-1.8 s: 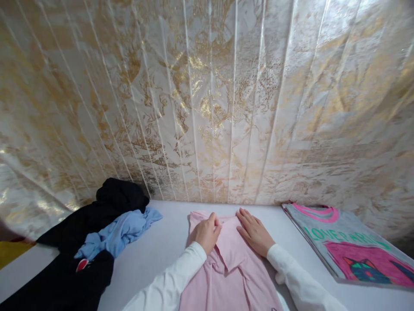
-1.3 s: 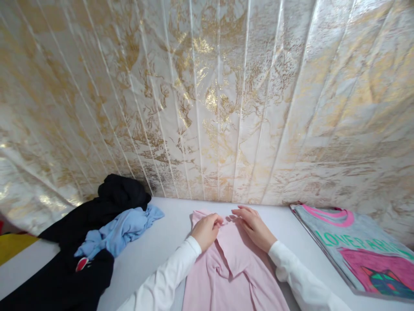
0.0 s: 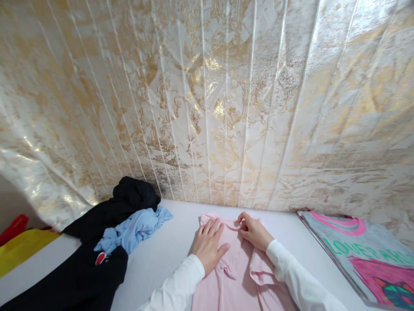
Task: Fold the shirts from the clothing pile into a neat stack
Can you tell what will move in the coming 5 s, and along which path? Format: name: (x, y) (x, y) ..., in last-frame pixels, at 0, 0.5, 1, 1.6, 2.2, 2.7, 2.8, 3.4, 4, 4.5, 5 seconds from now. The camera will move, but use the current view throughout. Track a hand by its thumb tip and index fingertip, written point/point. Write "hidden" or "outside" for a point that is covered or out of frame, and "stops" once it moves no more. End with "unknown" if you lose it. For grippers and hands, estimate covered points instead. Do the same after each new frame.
light pink T-shirt: (237, 268) (236, 270) (239, 270) (237, 270) (239, 269) (240, 266) (239, 266) (239, 268) (239, 271) (237, 274) (235, 276)
left hand: (229, 245)/(225, 226) (225, 249)/(221, 228) (234, 272)/(232, 272) (221, 242)/(221, 229) (229, 252)/(231, 232) (234, 249)/(236, 235) (230, 239)/(233, 231) (231, 238)/(240, 237) (228, 242)/(234, 235) (235, 241)/(245, 234) (238, 250)/(244, 236)
right hand: (243, 232)/(239, 225) (239, 228)/(241, 230) (239, 227)/(241, 231) (240, 227)/(242, 231) (280, 236)/(271, 230) (267, 243)/(273, 246) (254, 230)/(257, 234) (260, 223)/(254, 214) (249, 226)/(242, 216) (257, 275)/(257, 275) (263, 297)/(248, 287)

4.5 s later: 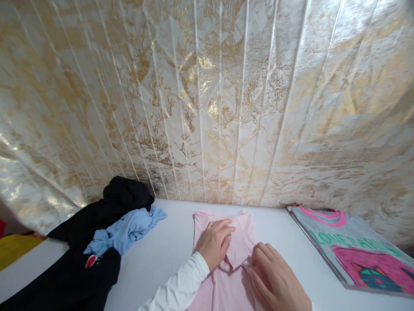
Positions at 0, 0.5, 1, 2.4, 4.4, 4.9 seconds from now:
left hand: (228, 237)/(237, 229) (231, 246)/(237, 231) (233, 246)/(237, 232) (242, 262)/(234, 233) (241, 245)/(245, 230) (243, 235)/(250, 229)
right hand: (249, 268)/(248, 268) (254, 288)/(240, 279) (244, 264)/(240, 267) (240, 236)/(233, 223) unknown

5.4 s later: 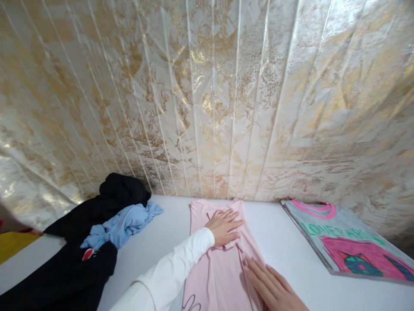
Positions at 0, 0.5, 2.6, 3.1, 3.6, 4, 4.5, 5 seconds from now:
light pink T-shirt: (224, 259) (224, 259) outside (216, 245) (214, 242) (211, 246) stops
left hand: (240, 236)/(244, 223) (244, 239)/(244, 222) outside/(176, 310) (193, 215)/(190, 211) (182, 218)/(185, 205) (220, 256)/(216, 233) (207, 244)/(207, 226) (207, 228)/(204, 213)
right hand: (254, 306)/(243, 268) (259, 297)/(243, 272) (283, 308)/outside (236, 212)/(236, 204) (241, 210)/(241, 202) (230, 255)/(229, 234) (243, 247)/(243, 230) (228, 217)/(229, 206)

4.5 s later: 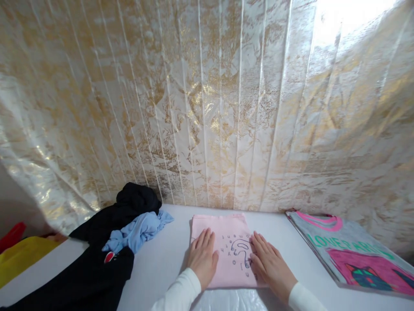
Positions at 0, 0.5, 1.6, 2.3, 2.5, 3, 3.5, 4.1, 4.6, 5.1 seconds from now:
light pink T-shirt: (226, 251) (226, 251) (226, 251) (219, 254) (225, 254) (248, 266) (247, 262) (247, 265) stops
left hand: (217, 250)/(215, 234) (215, 235)/(212, 222) (202, 237)/(199, 222) (203, 241)/(202, 248) (220, 233)/(225, 237) (214, 252)/(208, 235) (217, 272)/(213, 240) (268, 295)/(267, 281) (254, 273)/(248, 247) (253, 276)/(247, 246)
right hand: (250, 256)/(250, 239) (235, 226)/(236, 215) (224, 239)/(228, 222) (216, 244)/(214, 234) (224, 227)/(217, 221) (287, 252)/(277, 241) (266, 229)/(264, 215) (267, 242)/(276, 250) (274, 252)/(284, 270) (272, 255)/(282, 273)

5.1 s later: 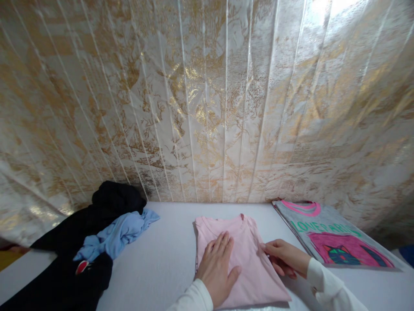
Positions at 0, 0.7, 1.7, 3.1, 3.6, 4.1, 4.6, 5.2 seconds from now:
light pink T-shirt: (236, 260) (237, 261) (230, 259) (230, 257) stops
left hand: (240, 268)/(234, 239) (241, 269)/(238, 243) (203, 216)/(202, 218) (223, 254)/(214, 226) (226, 272)/(221, 243) (204, 267)/(197, 242) (197, 303)/(192, 290) (191, 294)/(192, 295)
right hand: (258, 245)/(267, 261) (258, 238)/(266, 248) (242, 255)/(236, 252) (236, 247)/(242, 226) (236, 272)/(239, 244) (245, 263)/(244, 239) (199, 213)/(201, 211) (202, 210)/(204, 210)

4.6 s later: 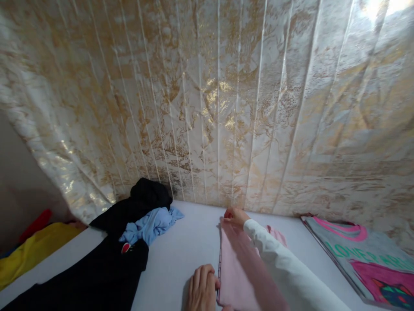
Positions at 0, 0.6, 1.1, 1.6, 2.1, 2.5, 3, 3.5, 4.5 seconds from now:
light pink T-shirt: (249, 263) (250, 265) (248, 267) (257, 269) (257, 269) (257, 269) (257, 269) (257, 269) (353, 247)
left hand: (221, 305)/(215, 291) (214, 294)/(215, 295) (210, 294)/(215, 285) (245, 244)/(233, 223) (238, 255)/(236, 234) (252, 283)/(248, 254) (235, 261)/(232, 236) (238, 267)/(233, 240) (304, 238)/(304, 216)
right hand: (221, 217)/(223, 215) (224, 214)/(226, 214) (225, 216)/(225, 215) (266, 251)/(269, 232) (277, 254)/(273, 238) (258, 284)/(262, 256) (274, 256)/(271, 240) (272, 244)/(274, 231) (379, 231)/(374, 226)

